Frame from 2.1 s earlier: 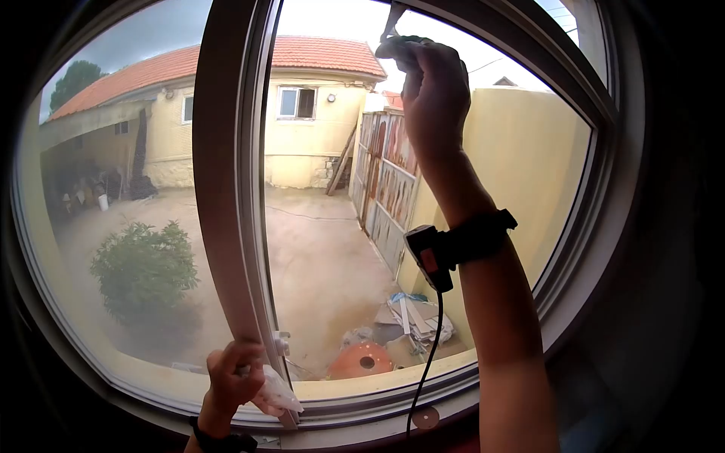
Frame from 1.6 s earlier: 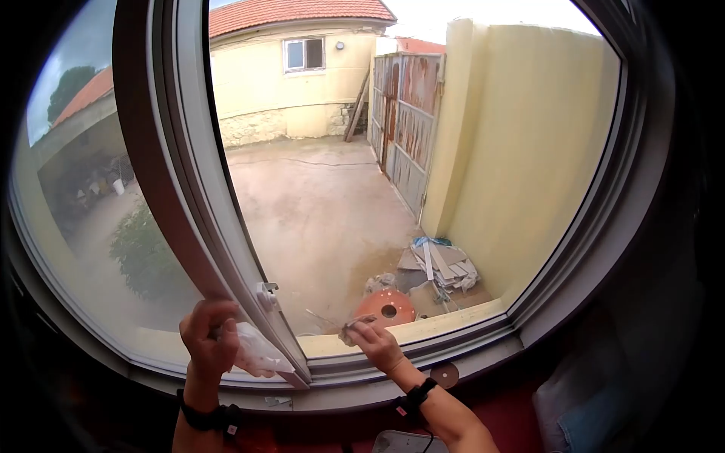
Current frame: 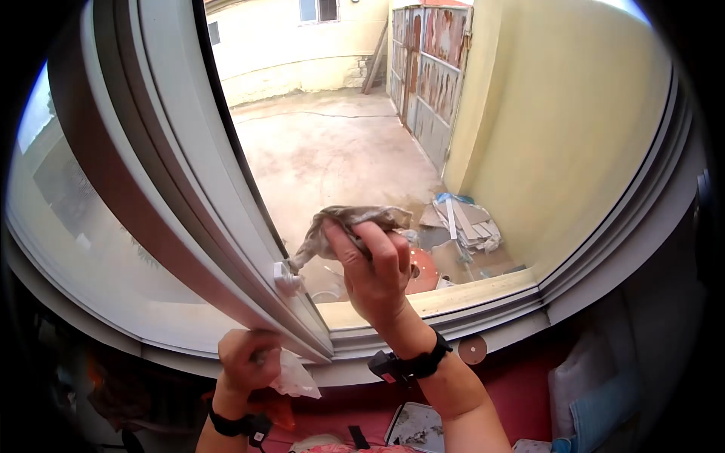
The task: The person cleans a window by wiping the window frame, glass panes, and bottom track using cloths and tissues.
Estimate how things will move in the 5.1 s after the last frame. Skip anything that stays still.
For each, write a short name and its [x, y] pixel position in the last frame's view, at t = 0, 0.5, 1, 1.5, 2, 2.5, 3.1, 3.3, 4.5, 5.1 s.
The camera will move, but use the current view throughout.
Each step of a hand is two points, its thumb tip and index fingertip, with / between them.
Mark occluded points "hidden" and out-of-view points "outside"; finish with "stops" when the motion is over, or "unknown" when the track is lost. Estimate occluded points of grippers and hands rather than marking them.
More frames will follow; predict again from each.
dirty gray cloth: [353, 226] [342, 260] [336, 321] [296, 291] [314, 313] [315, 320] [301, 299] [269, 262] [338, 333] [543, 298]
white tissue: [294, 376] [292, 377] [290, 375] [289, 376] [291, 374] [293, 375] [294, 377] [291, 376] [290, 373] [244, 374]
left hand: [273, 348]/[272, 341] [268, 346]/[266, 339] [263, 349]/[267, 341] [260, 344]/[264, 338] [261, 341]/[261, 337] [260, 343]/[268, 339] [264, 345]/[271, 340] [268, 342]/[273, 337] [255, 356]/[251, 340] [202, 343]/[205, 337]
right hand: [345, 249]/[330, 229] [335, 287]/[326, 263] [335, 331]/[327, 319] [303, 303]/[296, 274] [324, 331]/[318, 301] [322, 326]/[311, 304] [322, 312]/[308, 275] [283, 276]/[281, 252] [350, 340]/[344, 326] [544, 291]/[545, 291]

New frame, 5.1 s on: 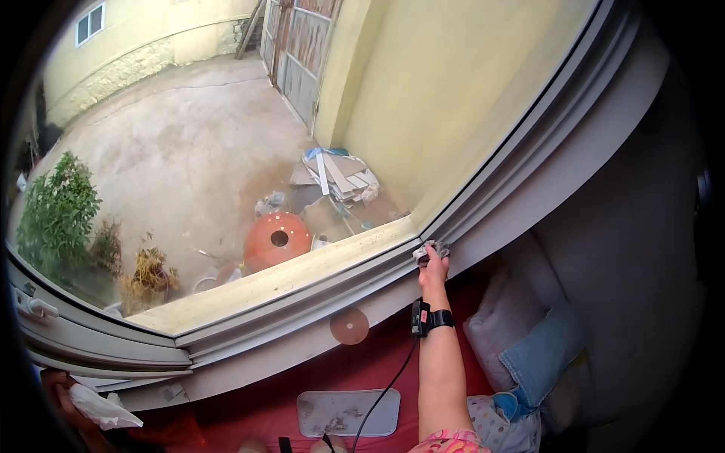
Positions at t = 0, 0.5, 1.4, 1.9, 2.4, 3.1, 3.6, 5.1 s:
dirty gray cloth: [431, 251] [424, 238] [362, 268] [293, 298] [200, 337] [194, 368] [224, 360] [353, 293]
white tissue: [104, 409] [100, 409] [110, 404] [111, 402] [111, 412] [193, 421] [236, 406] [581, 140]
left hand: [60, 383]/[60, 376] [62, 377]/[64, 372] [68, 377]/[69, 374] [73, 381]/[74, 375] [88, 390]/[86, 384] [201, 404]/[176, 359] [228, 375]/[215, 350] [357, 310]/[351, 290]
right hand: [429, 243]/[432, 242] [415, 243]/[423, 236] [352, 272]/[357, 270] [286, 303]/[288, 299] [199, 342]/[202, 338] [201, 358]/[190, 344] [238, 370]/[229, 357] [577, 129]/[588, 138]

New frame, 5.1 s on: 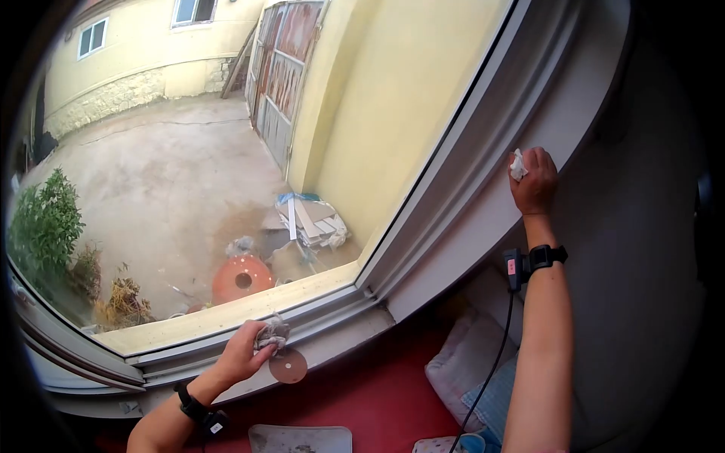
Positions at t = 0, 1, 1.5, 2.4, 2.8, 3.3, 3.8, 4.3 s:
dirty gray cloth: [272, 333] [405, 246] [479, 113] [413, 236] [420, 227] [429, 215] [439, 201] [404, 239]
left hand: [275, 349]/[270, 330] [400, 255]/[400, 238] [468, 132]/[476, 113] [402, 247]/[411, 231] [452, 181]/[454, 176] [374, 292]/[373, 287] [429, 214]/[434, 197] [386, 254]/[391, 238]

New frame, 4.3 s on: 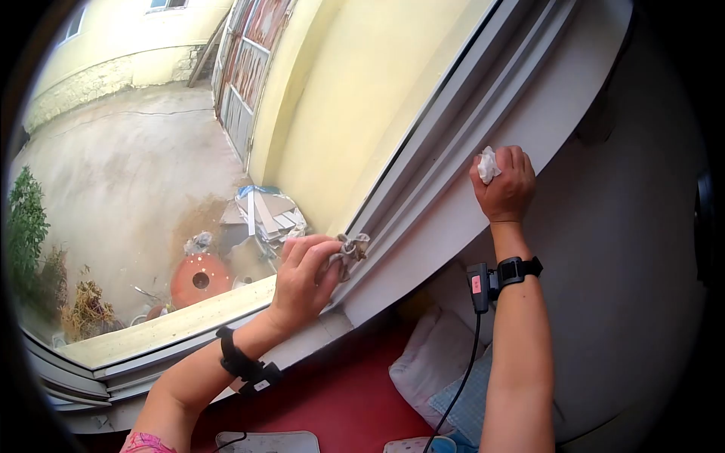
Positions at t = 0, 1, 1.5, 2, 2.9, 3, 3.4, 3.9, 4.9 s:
dirty gray cloth: [351, 250] [141, 436] [132, 439] [142, 432] [123, 438] [114, 436] [92, 434] stops
white tissue: [488, 165] [395, 218] [326, 307] [339, 292] [230, 352] [201, 366] [130, 388] [232, 356] [165, 390]
left hand: [331, 267]/[336, 250] [137, 442]/[132, 434] [127, 441]/[129, 437] [134, 432]/[135, 426] [122, 443]/[116, 435] [114, 442]/[108, 434] unknown
right hand: [480, 157]/[497, 161] [407, 221]/[406, 214] [332, 308]/[330, 299] [348, 291]/[346, 287] [234, 355]/[234, 349] [204, 366]/[204, 361] [135, 390]/[132, 385] [241, 357]/[239, 347] [167, 382]/[165, 369]

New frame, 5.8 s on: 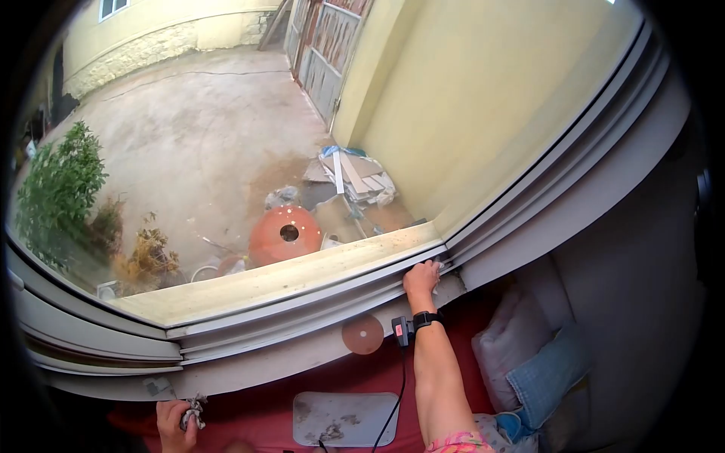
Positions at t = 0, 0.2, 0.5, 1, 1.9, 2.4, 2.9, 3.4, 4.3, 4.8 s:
dirty gray cloth: [194, 413] [197, 414] [180, 418] [138, 419] [196, 390] [207, 369] [216, 359] [189, 71] [253, 249] [285, 142]
white tissue: [434, 268] [372, 297] [214, 342] [192, 350] [297, 391] [271, 405] [328, 382] [402, 320] stops
left hand: [187, 412]/[189, 406] [192, 414]/[192, 409] [179, 425]/[174, 415] [141, 422]/[133, 410] [189, 390]/[189, 382] [192, 362]/[204, 345] [214, 360]/[213, 339] [172, 90]/[196, 22] [239, 278]/[254, 262] [277, 190]/[310, 166]
right hand: [411, 273]/[416, 273] [344, 302]/[350, 302] [211, 346]/[217, 345] [198, 352]/[197, 352] [289, 364]/[285, 365] [244, 388]/[252, 343] [325, 356]/[335, 347] [419, 289]/[421, 294] stops

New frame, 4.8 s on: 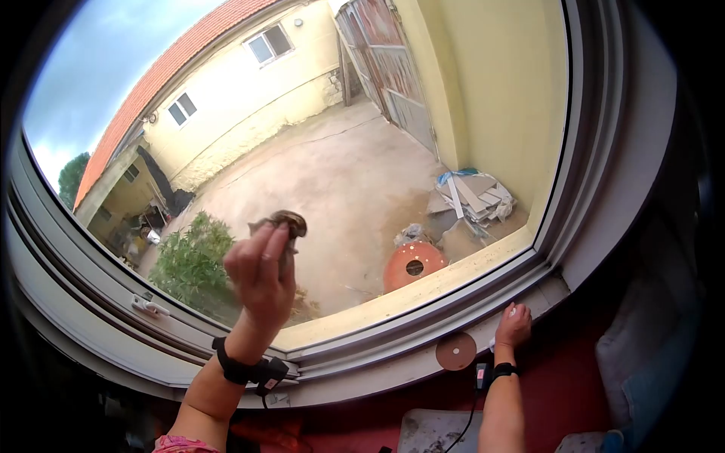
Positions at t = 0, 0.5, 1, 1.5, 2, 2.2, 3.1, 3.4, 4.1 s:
dirty gray cloth: [283, 229] [189, 155] [348, 263] [409, 303] [423, 219] [405, 308] [428, 104] [464, 264] [500, 245]
white tissue: [502, 328] [503, 329] [500, 330] [499, 330] [499, 330] [497, 331] [505, 314] [498, 330] [496, 333]
left hand: [294, 252]/[294, 238] [213, 178]/[200, 161] [336, 278]/[344, 262] [400, 310]/[411, 298] [412, 246]/[426, 228] [400, 316]/[408, 308] [426, 145]/[443, 120] [455, 286]/[467, 270] [489, 265]/[500, 251]

